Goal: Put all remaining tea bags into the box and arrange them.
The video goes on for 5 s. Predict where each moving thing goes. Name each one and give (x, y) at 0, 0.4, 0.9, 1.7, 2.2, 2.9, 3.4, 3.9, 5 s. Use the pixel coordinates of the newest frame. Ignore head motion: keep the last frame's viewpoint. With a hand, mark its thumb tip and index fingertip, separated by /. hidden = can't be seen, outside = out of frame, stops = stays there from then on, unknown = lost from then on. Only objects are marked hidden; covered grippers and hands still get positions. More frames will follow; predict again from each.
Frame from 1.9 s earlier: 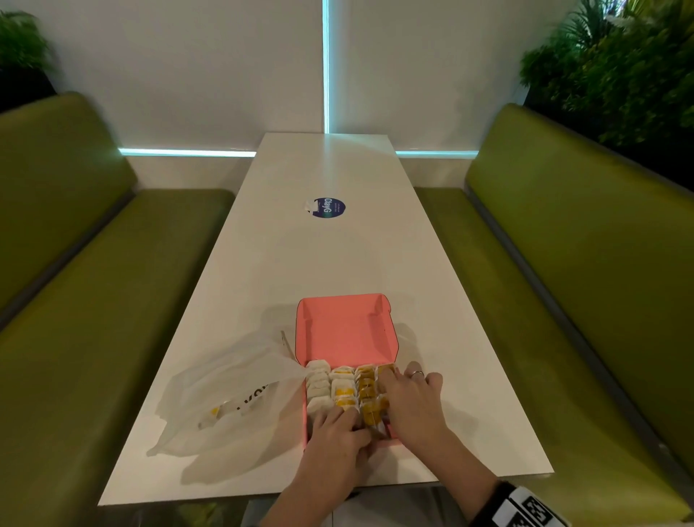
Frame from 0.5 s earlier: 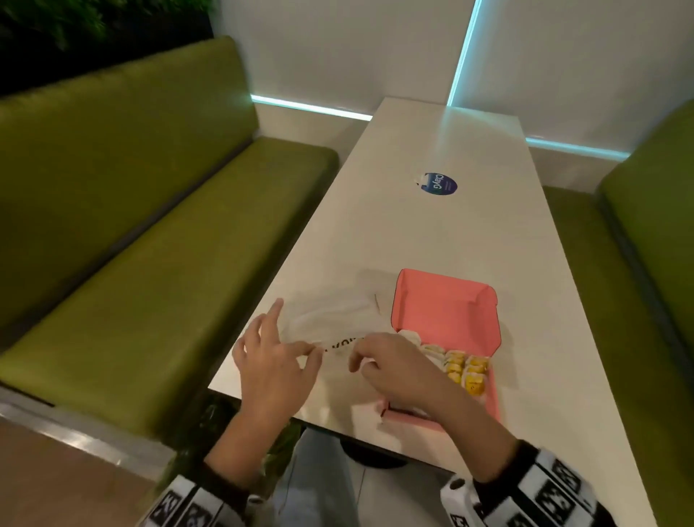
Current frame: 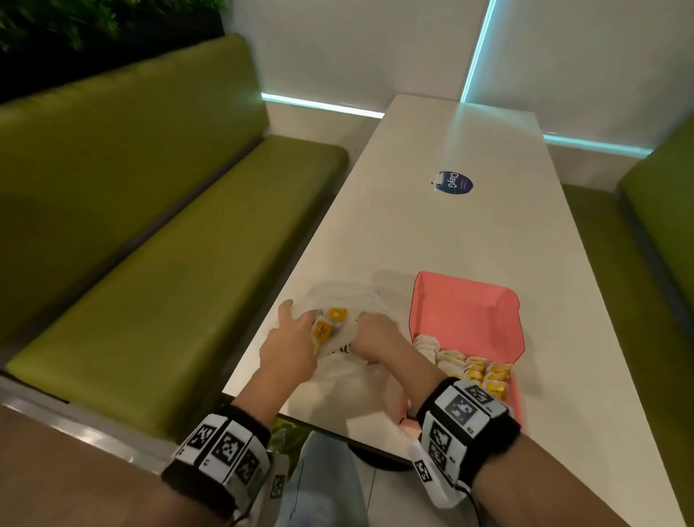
translucent white plastic bag: (338, 321) (351, 327) (352, 332) (340, 324) (327, 328) (346, 349) stops
bunch of tea bags: (327, 324) (326, 340) (335, 337) (413, 315) (545, 366) (532, 368) (505, 362) (486, 375) (467, 372)
tea bag with yellow tag: hidden hidden hidden hidden hidden hidden hidden (513, 348) (489, 387)
left hand: (301, 353)/(313, 312) (308, 364)/(323, 321) (300, 357)/(318, 320) (327, 336)/(316, 306) (369, 326)/(364, 290) (469, 343)/(469, 305) (472, 351)/(485, 337) (458, 366)/(475, 352) (460, 346)/(459, 354)
right hand: (356, 341)/(356, 336) (312, 362)/(312, 332) (331, 347)/(336, 340) (400, 315)/(394, 304) (517, 369)/(511, 354) (479, 372)/(487, 343) (459, 387)/(507, 305) (522, 352)/(515, 348) (501, 370)/(518, 377)

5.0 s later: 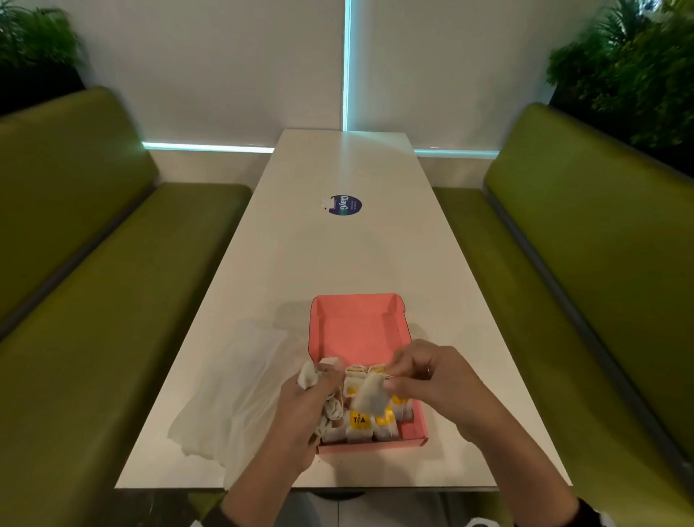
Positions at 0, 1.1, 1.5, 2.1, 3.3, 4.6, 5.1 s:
bunch of tea bags: (323, 393) (330, 374) (338, 400) (332, 396) (359, 391) (386, 426) (378, 410)
tea bag with yellow tag: (372, 394) (370, 371) (379, 375) (382, 374) (394, 370) (409, 408) (403, 409)
left hand: (344, 364)/(347, 371) (361, 366)/(359, 367) (369, 374)/(368, 368) (379, 383)/(373, 369) (399, 391)/(386, 383) (385, 425)/(376, 423) (373, 412)/(371, 395)
right hand: (379, 376)/(392, 378) (389, 372)/(389, 380) (374, 386)/(374, 384) (375, 380)/(371, 358) (391, 357)/(396, 361) (409, 403)/(397, 393) (412, 409)/(391, 409)

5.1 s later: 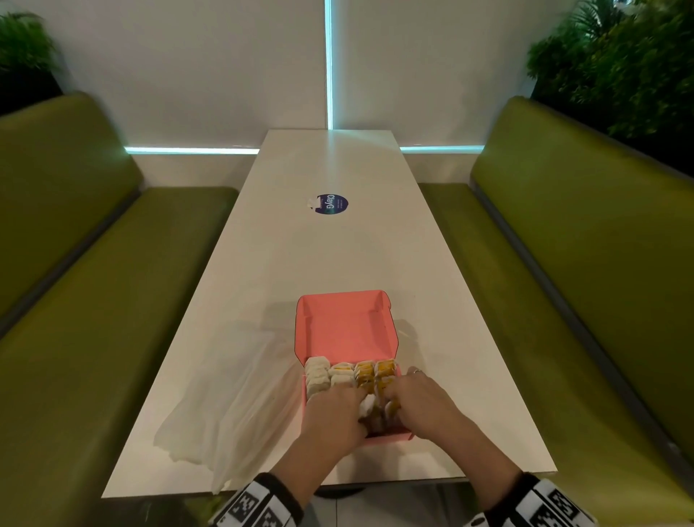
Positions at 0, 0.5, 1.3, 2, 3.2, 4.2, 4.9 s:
bunch of tea bags: (367, 406) (365, 407) (364, 409) (345, 390) (313, 386) (329, 386) (320, 378)
tea bag with yellow tag: hidden hidden hidden hidden (381, 420) (373, 364) (384, 346)
left hand: (361, 408)/(359, 392) (359, 406)/(360, 396) (363, 408)/(364, 396) (346, 347)/(362, 362) (332, 358)/(335, 359) (364, 375)/(362, 380) (346, 359)/(350, 355)
right hand: (400, 404)/(379, 405) (393, 398)/(384, 363) (389, 410)/(387, 408) (361, 382)/(362, 360) (384, 398)/(382, 400) (378, 368)/(384, 370) (381, 343)/(378, 340)

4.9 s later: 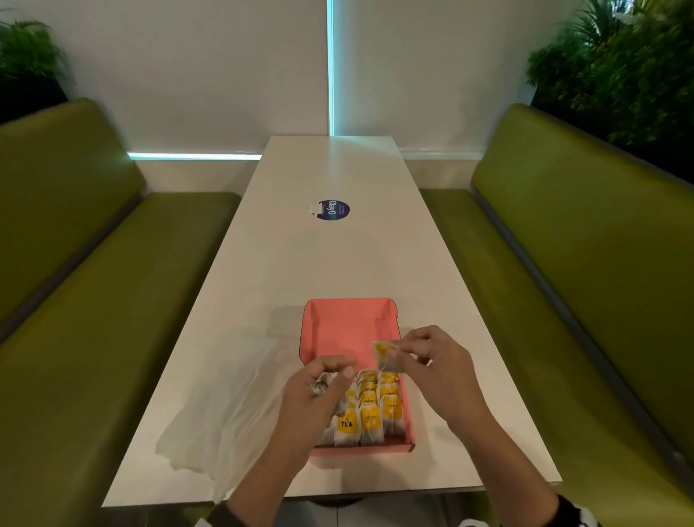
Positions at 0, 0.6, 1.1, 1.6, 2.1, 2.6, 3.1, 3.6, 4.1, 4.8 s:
bunch of tea bags: (323, 386) (329, 388) (331, 398) (325, 392) (336, 403) (325, 410) (339, 405) (345, 412) (347, 406) (356, 419)
tea bag with yellow tag: (387, 354) (378, 363) (383, 367) (377, 371) (382, 359) (389, 347) (375, 376) (383, 389) (385, 383) (394, 413)
left hand: (349, 367)/(353, 363) (362, 374)/(367, 376) (375, 387)/(373, 366) (357, 378)/(359, 380) (374, 395)/(380, 389) (362, 391)/(367, 367) (376, 392)/(380, 388) (384, 405)/(387, 396) (384, 394)/(383, 393) (378, 422)/(361, 411)
right hand: (384, 351)/(381, 348) (374, 372)/(375, 362) (379, 369)/(372, 369) (382, 371)/(377, 375) (382, 358)/(378, 361) (391, 349)/(387, 352) (370, 384)/(374, 353) (382, 382)/(384, 373) (372, 401)/(374, 367) (394, 407)/(393, 398)

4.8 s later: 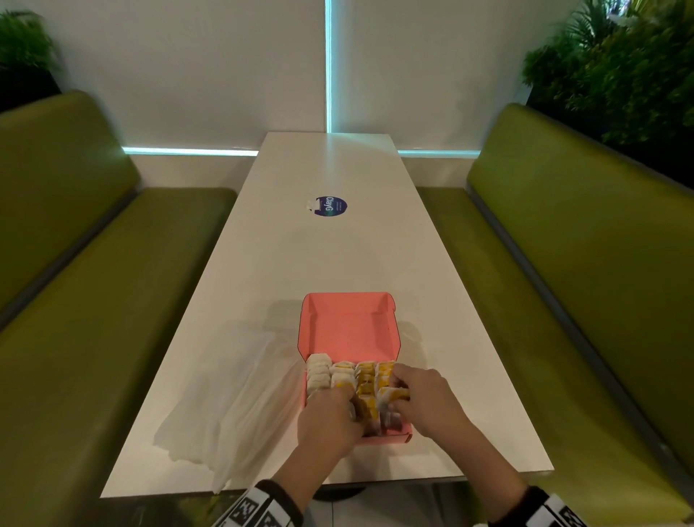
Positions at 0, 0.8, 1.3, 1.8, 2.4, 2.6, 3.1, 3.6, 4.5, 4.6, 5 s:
bunch of tea bags: (354, 411) (353, 411) (353, 411) (352, 413) (352, 413) (353, 413) (344, 390) (325, 410) (328, 377) stops
tea bag with yellow tag: (391, 404) (386, 411) (386, 419) (389, 416) stops
tea bag with yellow tag: hidden hidden hidden hidden hidden hidden hidden (361, 362) (373, 368) (378, 378) (373, 367)
left hand: (376, 413)/(359, 402) (375, 414)/(360, 401) (377, 413)/(361, 398) (375, 418)/(361, 402) (376, 416)/(362, 402) (374, 415)/(361, 402) (336, 357)/(348, 369) (342, 355)/(354, 371) (355, 362)/(355, 346) (363, 367)/(361, 352) (359, 365)/(362, 367)
right hand: (391, 398)/(391, 389) (397, 410)/(390, 388) (398, 405)/(399, 377) (392, 394)/(392, 358) (386, 411)/(386, 415) (380, 407)/(383, 411) (361, 387)/(357, 372) (367, 368)/(369, 363) (369, 357)/(376, 365) (369, 359)/(376, 364) (368, 360)/(369, 363)

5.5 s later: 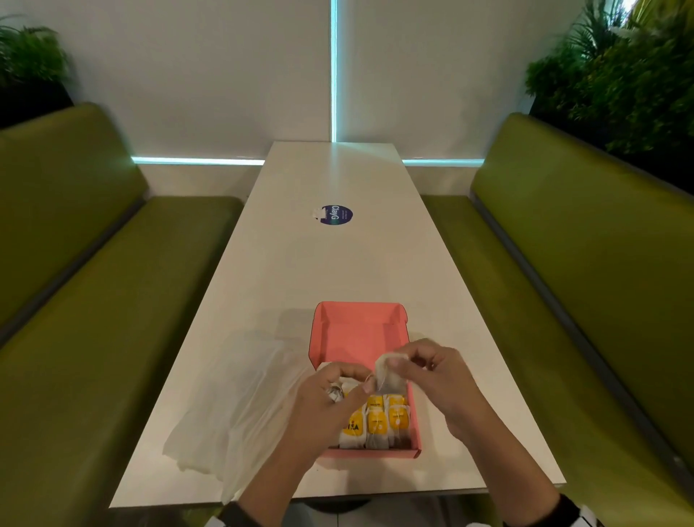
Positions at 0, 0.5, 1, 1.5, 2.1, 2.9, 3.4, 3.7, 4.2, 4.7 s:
tea bag with yellow tag: (390, 372) (389, 377) (386, 372) (383, 397) (397, 378) (394, 358) (383, 378) (383, 429) (390, 430) (385, 384)
left hand: (368, 380)/(370, 377) (358, 365)/(366, 349) (371, 372)/(374, 373) (380, 384)/(390, 362) (373, 396)/(375, 397) (365, 377)/(368, 372) (376, 373)/(388, 374) (363, 381)/(373, 379) (379, 412)/(375, 396) (372, 380)/(369, 373)
right hand: (390, 356)/(392, 360) (385, 364)/(388, 368) (378, 374)/(380, 363) (381, 395)/(383, 398) (391, 372)/(393, 377) (392, 357)/(387, 358) (383, 357)/(386, 331) (389, 376)/(389, 371) (391, 412)/(390, 410) (390, 384)/(391, 382)

